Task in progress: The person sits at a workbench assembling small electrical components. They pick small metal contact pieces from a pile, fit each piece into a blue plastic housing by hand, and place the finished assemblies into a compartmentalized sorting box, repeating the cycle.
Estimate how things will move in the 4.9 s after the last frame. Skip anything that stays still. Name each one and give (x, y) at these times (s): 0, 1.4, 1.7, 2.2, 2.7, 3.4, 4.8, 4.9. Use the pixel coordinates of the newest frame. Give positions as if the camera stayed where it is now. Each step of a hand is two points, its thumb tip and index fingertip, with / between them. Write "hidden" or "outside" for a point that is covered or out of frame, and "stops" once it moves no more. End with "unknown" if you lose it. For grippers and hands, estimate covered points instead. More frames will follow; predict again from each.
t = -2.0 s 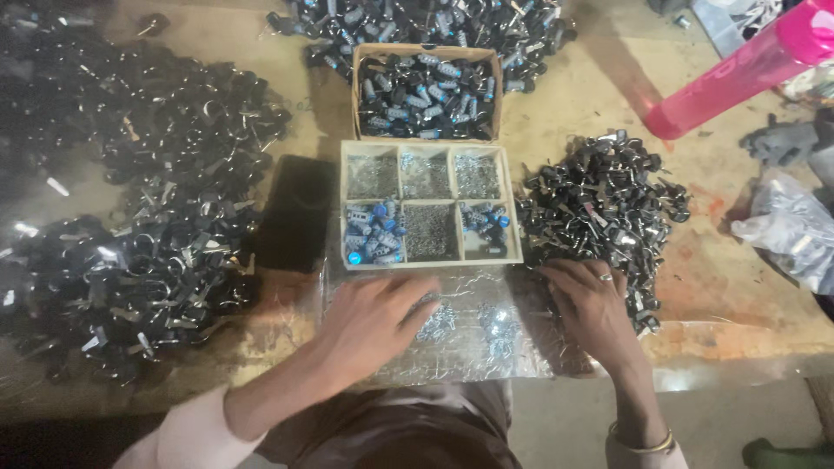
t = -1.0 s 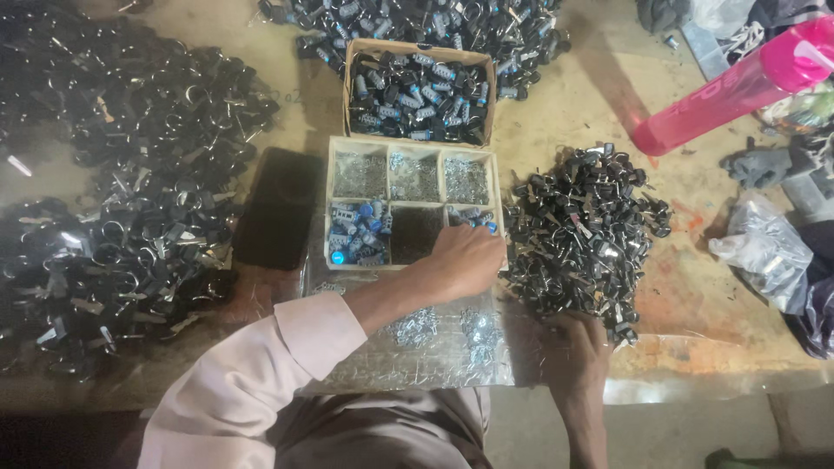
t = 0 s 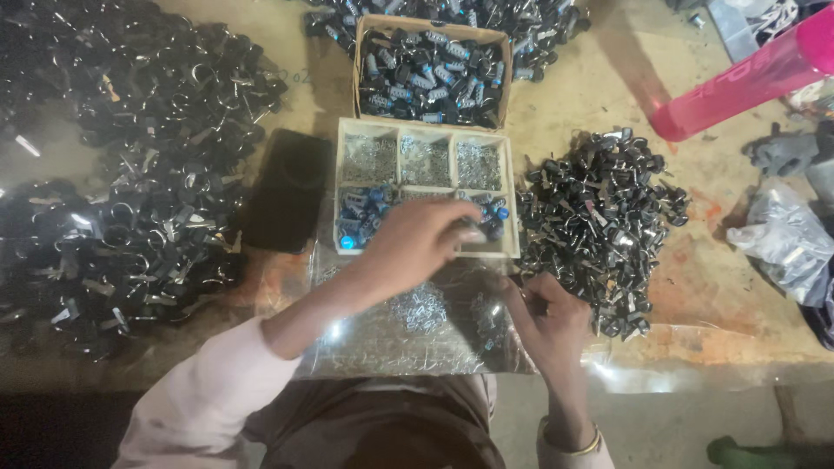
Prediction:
grey slotted cylinder with blue cap: (469, 233) (421, 230) (419, 224) (419, 231) stops
black-headed keys on a ring: (509, 278) (464, 273) stops
left hand: (471, 238)/(481, 225) (417, 243)/(417, 218) (415, 242)/(415, 215) (418, 245)/(415, 223) stops
right hand: (507, 284)/(526, 297) (445, 217)/(447, 208) (449, 221)/(445, 214) (441, 229)/(429, 222) (447, 226)/(440, 218) (448, 228)/(449, 217) (441, 233)/(436, 225) (439, 233)/(434, 224)

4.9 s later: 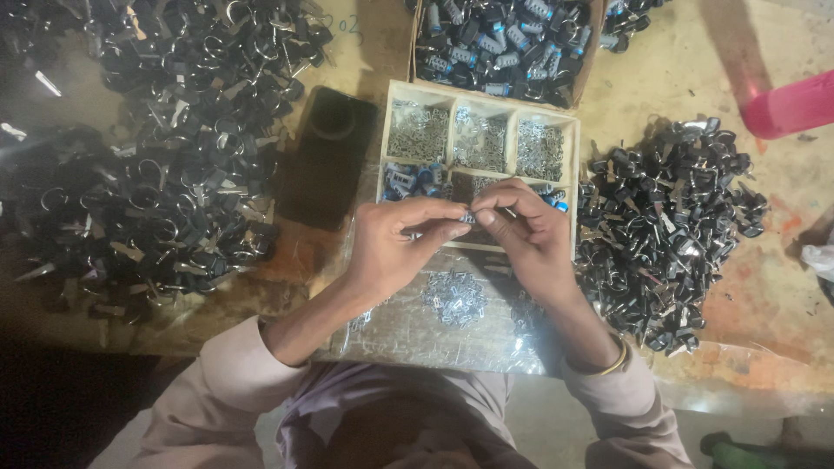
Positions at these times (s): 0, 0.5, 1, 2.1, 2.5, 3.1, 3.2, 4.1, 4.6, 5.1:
grey slotted cylinder with blue cap: (465, 218) (470, 211) (470, 214) (470, 215) (469, 213) (466, 213) (465, 214) (466, 209) (452, 203) (338, 299)
left hand: (460, 226)/(461, 208) (458, 222)/(458, 206) (458, 224)/(459, 208) (457, 226)/(458, 210) (457, 225)/(457, 209) (455, 225)/(456, 209) (454, 225)/(455, 209) (455, 220)/(456, 204) (439, 217)/(435, 200) (333, 316)/(317, 291)
right hand: (482, 219)/(477, 208) (490, 214)/(488, 205) (496, 198)/(492, 181) (490, 206)/(487, 194) (497, 194)/(500, 191) (484, 215)/(480, 201) (483, 217)/(479, 204) (517, 247)/(510, 236) (524, 283)/(521, 264) (393, 346)/(395, 301)

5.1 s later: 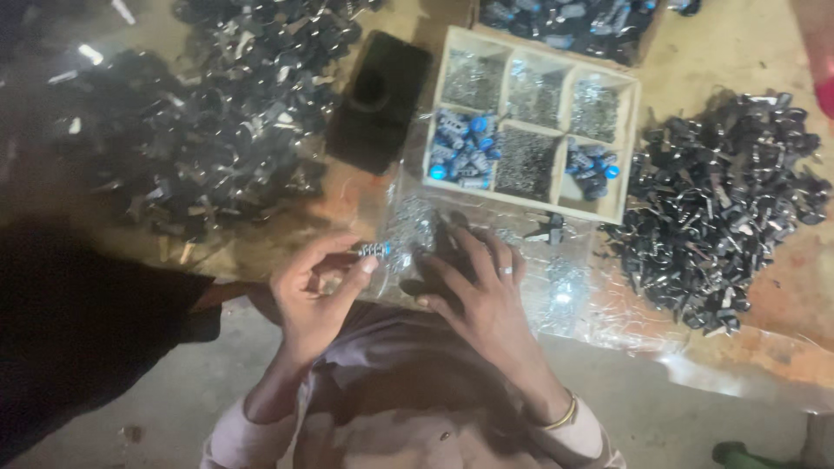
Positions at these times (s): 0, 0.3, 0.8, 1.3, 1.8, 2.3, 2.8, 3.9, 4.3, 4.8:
grey slotted cylinder with blue cap: (374, 249) (363, 279) (377, 291) (432, 306) (451, 307) (456, 308) (440, 304) (438, 302) (445, 303) (392, 296)
left hand: (368, 265)/(354, 239) (357, 295)/(349, 274) (374, 305)/(366, 287) (424, 321)/(420, 301) (440, 323)/(439, 303) (434, 321)/(442, 303) (428, 318)/(429, 299) (429, 317)/(428, 297) (429, 320)/(431, 300) (388, 313)/(378, 294)
right hand: (423, 301)/(428, 257) (412, 323)/(403, 282) (412, 323)/(423, 275) (481, 317)/(478, 299) (471, 316)/(488, 299) (470, 319)/(483, 297) (462, 319)/(479, 285) (467, 320)/(465, 308) (454, 314)/(467, 303) (422, 319)/(425, 296)

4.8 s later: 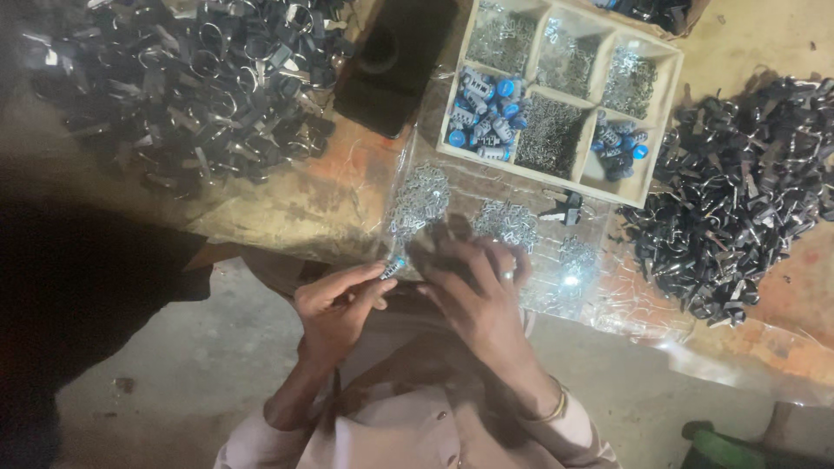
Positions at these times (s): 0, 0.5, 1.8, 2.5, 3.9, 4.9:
grey slotted cylinder with blue cap: (394, 267) (455, 282) (447, 282) (454, 283) (456, 282) (458, 289)
left hand: (388, 284)/(379, 264) (444, 297)/(445, 277) (425, 294)/(435, 280) (441, 298)/(441, 279) stops
right hand: (424, 293)/(429, 269) (485, 291)/(488, 282) (491, 309)/(499, 294) (466, 293)/(478, 289) (473, 297)/(479, 287) (510, 301)/(540, 274)

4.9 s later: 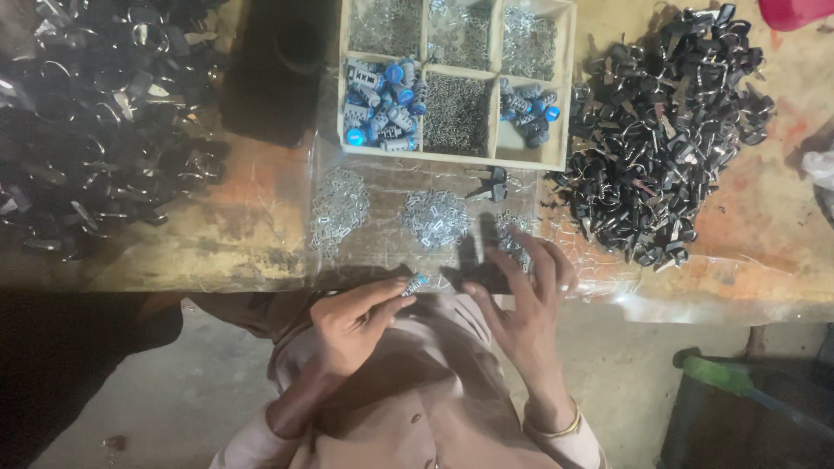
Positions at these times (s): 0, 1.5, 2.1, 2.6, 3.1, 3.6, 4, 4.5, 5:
grey slotted cylinder with blue cap: (414, 284) hidden (410, 289) (411, 289) outside hidden hidden hidden hidden
black-headed keys on a ring: (493, 185) (493, 185) (523, 261) (437, 290) outside hidden hidden hidden hidden
left hand: (398, 296)/(397, 281) (414, 309)/(420, 296) (405, 292)/(408, 277) (409, 292)/(404, 276) (427, 294)/(407, 271) (419, 300)/(406, 272) (418, 262)/(417, 238) (493, 147)/(501, 142) (523, 116)/(537, 92)
right hand: (466, 287)/(489, 254) (429, 317)/(432, 300) (521, 253)/(533, 234) (429, 293)/(429, 275) outside (577, 186)/(585, 165) (569, 218)/(566, 192) (600, 202)/(609, 188) (603, 203)/(615, 197)

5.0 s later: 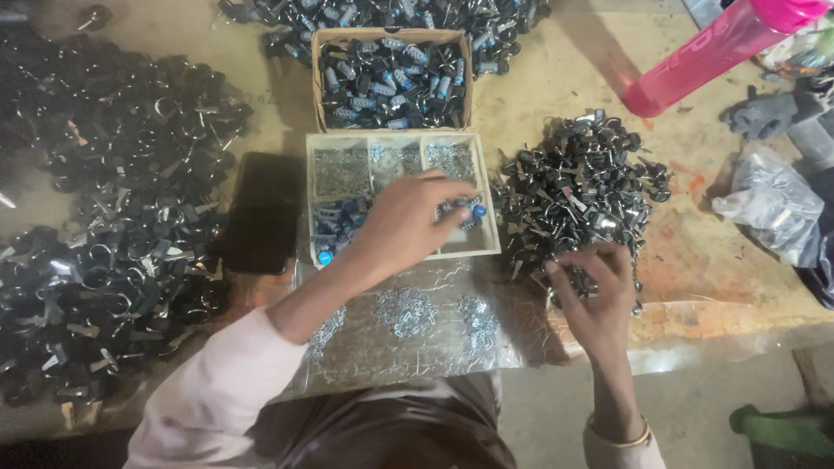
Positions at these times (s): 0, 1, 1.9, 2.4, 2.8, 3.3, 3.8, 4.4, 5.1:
grey slotted cylinder with blue cap: (456, 205) (405, 224) (401, 232) (398, 236) (399, 236) (406, 231) (402, 237) stops
black-headed keys on a ring: (566, 268) (449, 274) (449, 274) (449, 274) (449, 274) (449, 274) (449, 274) hidden hidden
left hand: (464, 215)/(469, 195) (402, 236)/(402, 215) (400, 246)/(396, 225) (399, 246)/(392, 227) (400, 246)/(394, 227) stops
right hand: (555, 270)/(563, 263) (448, 244)/(447, 234) (426, 227)/(421, 219) (417, 234)/(413, 223) (417, 238)/(412, 225) (427, 231)/(426, 224) (420, 236)/(412, 226) stops

